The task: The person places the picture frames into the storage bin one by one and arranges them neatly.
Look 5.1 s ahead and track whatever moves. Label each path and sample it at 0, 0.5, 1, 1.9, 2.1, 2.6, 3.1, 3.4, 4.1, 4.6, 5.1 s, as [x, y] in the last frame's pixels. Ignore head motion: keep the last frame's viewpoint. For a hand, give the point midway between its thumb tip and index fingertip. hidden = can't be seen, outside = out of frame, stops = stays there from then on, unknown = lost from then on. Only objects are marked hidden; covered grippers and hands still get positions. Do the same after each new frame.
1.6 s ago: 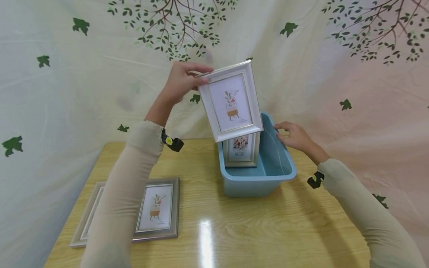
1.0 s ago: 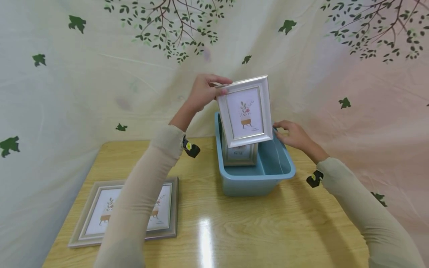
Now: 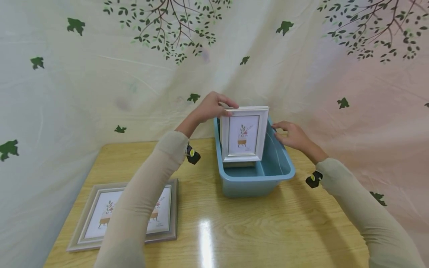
white picture frame: [243, 135] [241, 140] [241, 144] [241, 148] stops
left hand: [235, 111] [234, 118] [234, 123] [234, 130] [234, 129] [234, 129] [234, 129] [234, 127] [225, 122] [205, 127] [179, 142]

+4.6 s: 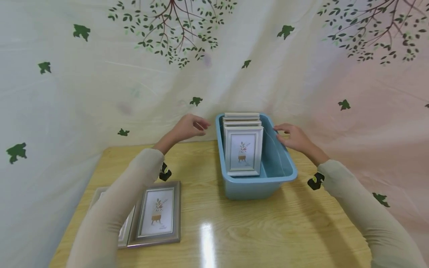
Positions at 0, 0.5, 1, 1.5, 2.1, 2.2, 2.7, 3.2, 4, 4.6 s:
gray picture frame: [157, 213] [157, 213] [157, 213] [157, 213] [157, 213] [152, 215] [152, 212] [154, 209] [159, 202] [161, 197]
left hand: [208, 130] [182, 145] [162, 166] [150, 178] [150, 183] [151, 184] [152, 187] [154, 184] [159, 175] [163, 170]

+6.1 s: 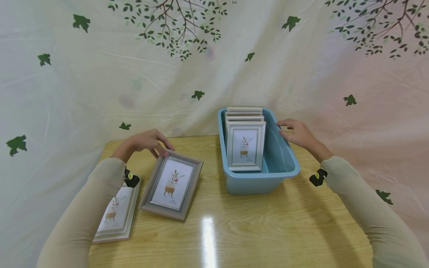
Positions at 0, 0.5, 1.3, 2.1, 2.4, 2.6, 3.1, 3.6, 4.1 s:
gray picture frame: [172, 185] [176, 171] [182, 145] [183, 127] [189, 118] [195, 114] [211, 109] [230, 107] [246, 115]
left hand: [171, 153] [170, 143] [166, 120] [162, 97] [167, 89] [172, 85] [189, 80] [209, 80] [228, 88]

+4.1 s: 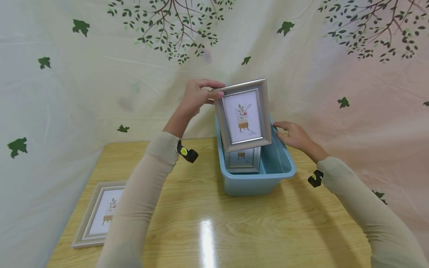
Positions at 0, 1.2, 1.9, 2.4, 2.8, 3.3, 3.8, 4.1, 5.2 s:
gray picture frame: [243, 116] [246, 141] [245, 147] [244, 150] stops
left hand: [224, 90] [238, 117] [236, 127] [235, 130] stops

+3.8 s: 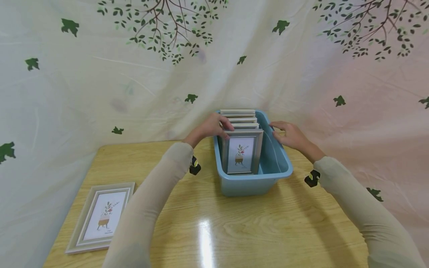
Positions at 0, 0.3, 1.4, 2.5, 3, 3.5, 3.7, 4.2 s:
left hand: [231, 134] [231, 134] [230, 133] [230, 129] [228, 127] [215, 129] [205, 131] [173, 143]

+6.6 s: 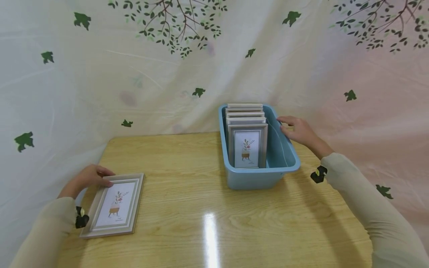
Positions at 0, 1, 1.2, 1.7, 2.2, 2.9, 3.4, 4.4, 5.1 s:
beige picture frame: [115, 205] [120, 201] [120, 198] [121, 190] [128, 179] [144, 159] [155, 145] [169, 129] [176, 120]
left hand: [114, 181] [116, 175] [120, 171] [126, 160] [133, 149] [147, 131] [156, 118] [164, 103] [164, 95]

